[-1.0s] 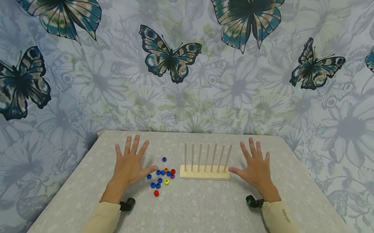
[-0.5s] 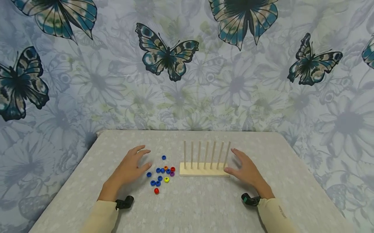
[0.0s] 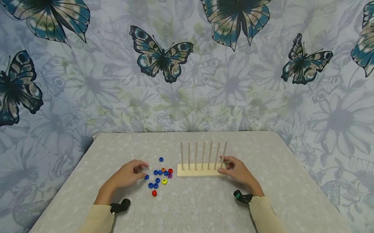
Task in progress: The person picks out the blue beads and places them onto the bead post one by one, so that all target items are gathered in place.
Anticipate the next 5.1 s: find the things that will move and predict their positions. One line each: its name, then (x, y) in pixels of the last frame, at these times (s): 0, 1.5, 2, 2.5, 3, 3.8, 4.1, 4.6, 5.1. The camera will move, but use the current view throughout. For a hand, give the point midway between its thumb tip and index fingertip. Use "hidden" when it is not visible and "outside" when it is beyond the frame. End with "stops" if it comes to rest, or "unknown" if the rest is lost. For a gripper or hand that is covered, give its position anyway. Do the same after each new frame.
blue bead: (147, 177) (145, 170) (149, 154) (168, 141) (176, 138) (180, 140) (181, 141) stops
left hand: (142, 171) (143, 172) (147, 155) (166, 141) (174, 138) (178, 140) (179, 141) stops

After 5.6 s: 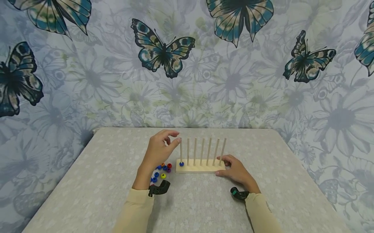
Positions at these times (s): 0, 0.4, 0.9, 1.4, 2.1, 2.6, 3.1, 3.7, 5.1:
blue bead: (149, 180) (149, 180) (149, 180) (149, 180) (149, 180) (149, 180) (149, 180) (150, 180) (147, 165)
left hand: (176, 137) (164, 138) (152, 152) (144, 166) (146, 178) (146, 179) (146, 179) (147, 179) (144, 165)

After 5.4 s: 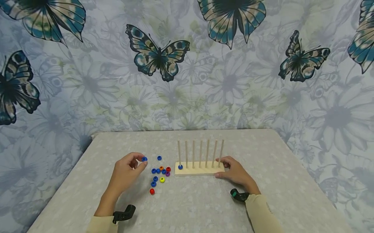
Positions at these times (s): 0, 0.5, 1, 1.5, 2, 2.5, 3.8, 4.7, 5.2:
blue bead: (144, 159) (152, 148) (166, 138) (172, 137) (176, 138) (177, 138) (179, 141) (179, 165) (179, 165)
left hand: (142, 160) (149, 149) (163, 139) (169, 137) (174, 139) (175, 139) (175, 142) (169, 136) (162, 139)

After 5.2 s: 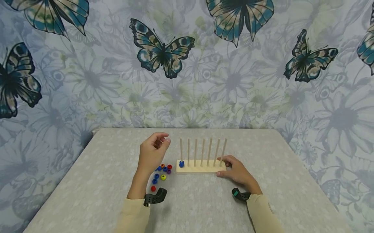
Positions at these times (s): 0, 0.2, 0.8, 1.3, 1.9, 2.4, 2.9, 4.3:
left hand: (164, 137) (162, 139) (153, 151) (147, 163) (148, 171) (150, 180) stops

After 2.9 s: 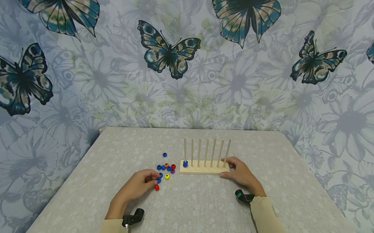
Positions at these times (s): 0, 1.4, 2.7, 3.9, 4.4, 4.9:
blue bead: (159, 181) (158, 177) (157, 158) (164, 140) (170, 136) (177, 134)
left hand: (154, 179) (154, 177) (153, 159) (160, 140) (166, 136) (174, 134)

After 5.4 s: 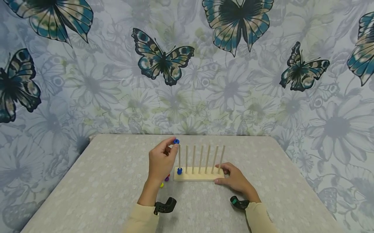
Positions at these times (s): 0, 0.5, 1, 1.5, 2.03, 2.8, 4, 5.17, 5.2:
blue bead: (176, 142) (178, 143) (179, 144) (179, 145) (179, 145) (179, 147) (180, 168) stops
left hand: (173, 141) (175, 143) (176, 143) (176, 144) (176, 145) (175, 145) (165, 141) (145, 164) (145, 165)

